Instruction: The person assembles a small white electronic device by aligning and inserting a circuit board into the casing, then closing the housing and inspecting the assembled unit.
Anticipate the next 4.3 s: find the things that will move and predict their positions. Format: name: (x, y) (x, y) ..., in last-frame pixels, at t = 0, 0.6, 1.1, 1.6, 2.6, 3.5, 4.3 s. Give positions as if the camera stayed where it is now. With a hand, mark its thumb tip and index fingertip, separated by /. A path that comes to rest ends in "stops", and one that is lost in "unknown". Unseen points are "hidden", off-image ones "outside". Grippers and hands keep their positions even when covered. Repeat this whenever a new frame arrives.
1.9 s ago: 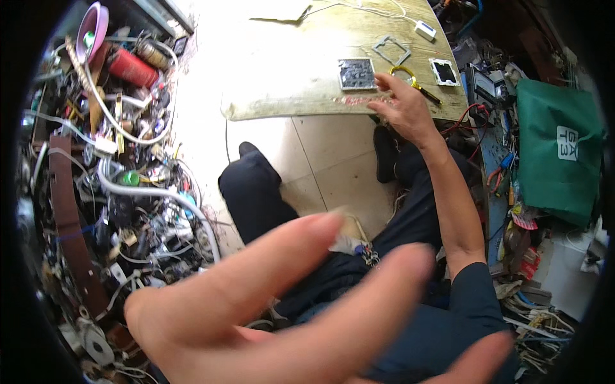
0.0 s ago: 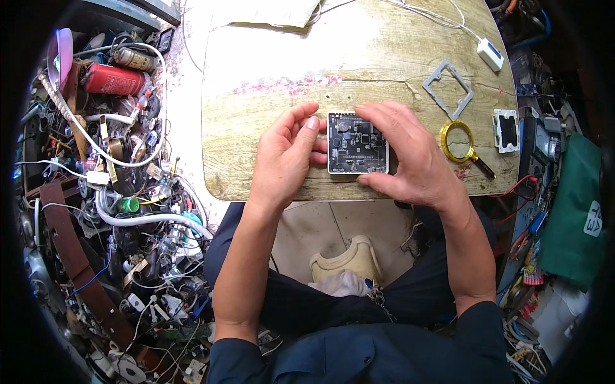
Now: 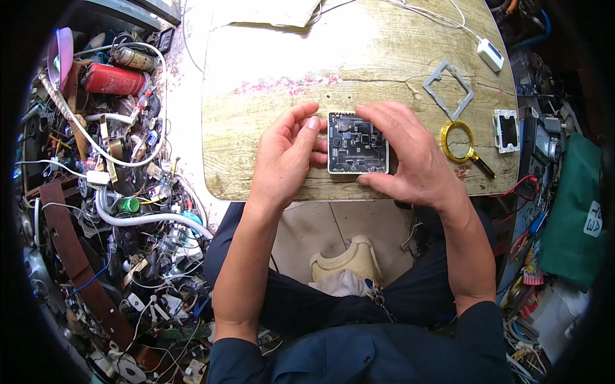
white square display panel with circuit board: (357, 143) (357, 140) (355, 136) (356, 134) (351, 130) (349, 120) (331, 140)
left hand: (314, 119)/(318, 107) (314, 119)/(317, 108) (315, 118)/(316, 108) (313, 118)/(315, 108) (310, 121)/(309, 107) (363, 151)/(334, 78) (262, 121)/(322, 88)
right hand: (372, 174)/(363, 107) (370, 171)/(362, 105) (366, 173)/(363, 101) (369, 169)/(366, 98) (375, 157)/(381, 87) (411, 105)/(405, 88) (359, 153)/(357, 101)

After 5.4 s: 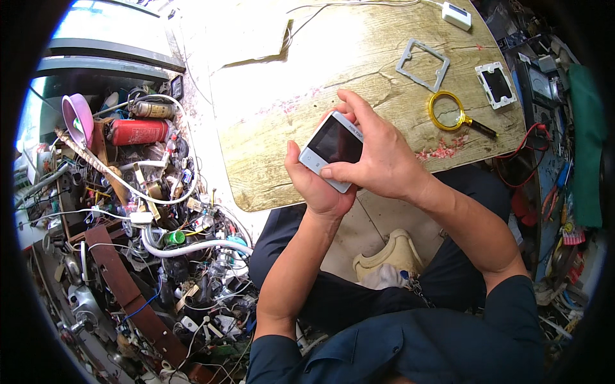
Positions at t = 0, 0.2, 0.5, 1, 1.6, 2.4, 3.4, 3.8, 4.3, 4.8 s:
white square display panel with circuit board: (336, 151) (336, 151) (335, 151) (333, 150) (333, 152) (337, 151) (308, 146) stops
left hand: (286, 141)/(332, 110) (286, 143)/(332, 109) (285, 144)/(333, 110) (283, 145)/(329, 112) (282, 144)/(331, 111) (287, 142)/(336, 109) (274, 144)/(303, 104) (269, 148)/(298, 105) (266, 148)/(300, 107) (263, 148)/(298, 107)
right hand: (329, 171)/(344, 93) (329, 173)/(343, 93) (327, 172)/(342, 92) (328, 174)/(341, 92) (331, 171)/(341, 92) (330, 151)/(347, 92) (325, 215)/(313, 171) (323, 218)/(309, 168) stops

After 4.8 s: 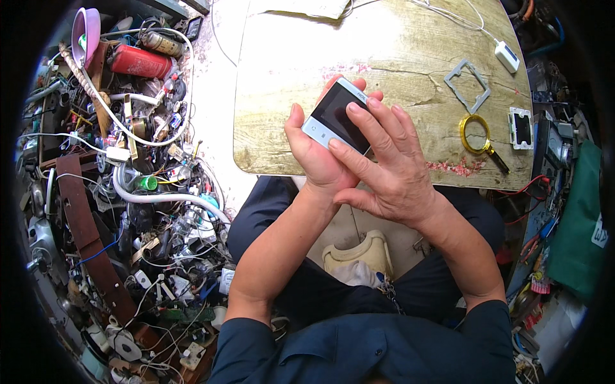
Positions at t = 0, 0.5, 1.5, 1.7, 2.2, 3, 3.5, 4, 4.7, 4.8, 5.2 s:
white square display panel with circuit board: (341, 119) (338, 117) (332, 127) (336, 126) (337, 127) (335, 127) (334, 126) (317, 126) (317, 118) stops
white base module with circuit board: (520, 129) (520, 129) (520, 124) (516, 122) (529, 116) (495, 93) (431, 99) (415, 99) (397, 92) (399, 92) (404, 94)
thin black notched cover sheet: (522, 128) (522, 128) (522, 127) (517, 125) (533, 119) (485, 106) (433, 98) (416, 100) (399, 89) (401, 89) (406, 92)
left hand: (292, 106)/(343, 77) (289, 105)/(339, 71) (278, 108)/(333, 77) (282, 107)/(339, 77) (281, 107)/(338, 77) (279, 107)/(334, 78) (278, 107)/(332, 78) (266, 108)/(321, 78) (270, 101)/(327, 72) stops
right hand: (338, 198)/(339, 144) (338, 202)/(342, 143) (505, 128)/(539, 109) (502, 135)/(534, 114) (526, 122)/(545, 110) (522, 100)/(489, 78) (424, 130)/(440, 89) (408, 129)/(425, 93) (388, 118)/(409, 84) (387, 120)/(409, 83) (386, 126)/(414, 79)

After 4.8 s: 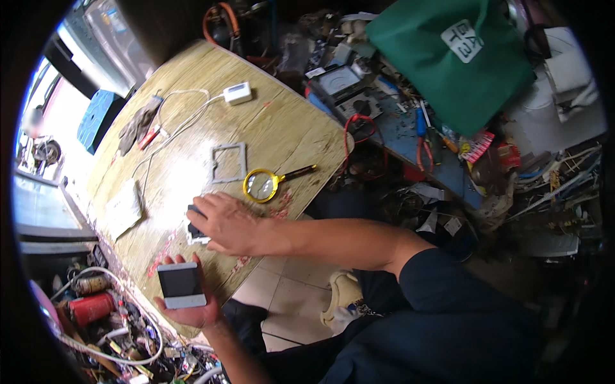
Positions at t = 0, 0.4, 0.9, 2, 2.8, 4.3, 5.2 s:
white square display panel with circuit board: (182, 285) (181, 285) (182, 284) (187, 281) (188, 280) (185, 278) (210, 280)
thin black notched cover sheet: (196, 223) (198, 223) (200, 221) (217, 162) (232, 164) stops
left hand: (157, 298)/(159, 260) (155, 299)/(157, 262) (157, 300)/(157, 262) (159, 296)/(163, 258) (160, 295)/(167, 256) (155, 312)/(162, 258) (232, 305)/(190, 264)
right hand: (213, 244)/(195, 215) (214, 249)/(193, 212) (222, 227)/(206, 189) (220, 153)/(223, 147) (223, 237)/(200, 199) (223, 276)/(187, 227) (231, 291)/(194, 240)

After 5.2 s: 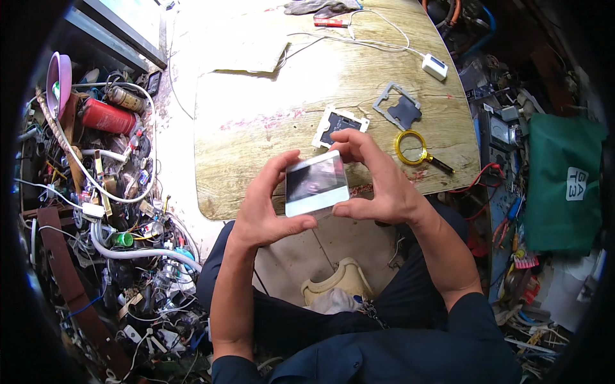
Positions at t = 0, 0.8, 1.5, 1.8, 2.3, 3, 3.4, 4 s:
white square display panel with circuit board: (316, 184) (274, 171) (272, 171) (271, 171) (283, 173) (296, 179) (292, 174) (298, 175)
white base module with circuit board: (340, 130) (340, 132) (338, 139) (340, 140) (341, 165) (346, 158) (355, 150) (344, 161)
left hand: (316, 225)/(295, 153) (225, 170)/(282, 143) (228, 166)/(284, 145) (228, 165)/(280, 142) (240, 165)/(286, 141) (252, 168)/(299, 145) (249, 166)/(289, 141) (262, 165)/(288, 140)
right hand: (337, 212)/(337, 138) (352, 163)/(364, 115) (349, 170)/(360, 118) (351, 170)/(363, 117) (360, 187)/(355, 127) (344, 187)/(346, 121) (372, 147)/(352, 119) (358, 145)/(336, 130)

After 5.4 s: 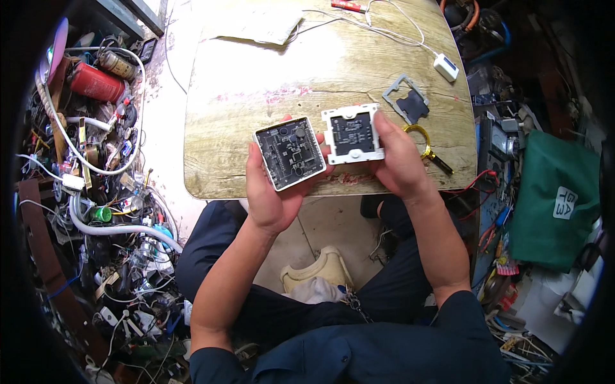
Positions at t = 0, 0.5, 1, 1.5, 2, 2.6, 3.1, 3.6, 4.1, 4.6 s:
white square display panel with circuit board: (290, 153) (286, 153) (286, 153) (288, 152) (288, 151) (288, 151) (288, 150) (287, 150) (283, 151) (266, 145)
thin black notched cover sheet: (412, 106) (412, 106) (415, 105) (351, 124) (353, 131) (352, 128) (351, 129) (349, 132) stops
right hand: (377, 111)/(349, 112) (370, 118)/(379, 110) (424, 106)/(431, 101) (365, 126)/(375, 117) (369, 130)/(370, 128) (369, 134)/(366, 124) (363, 140)/(362, 127) (361, 144)/(368, 126) (360, 150)/(374, 106) (360, 167)/(363, 110)

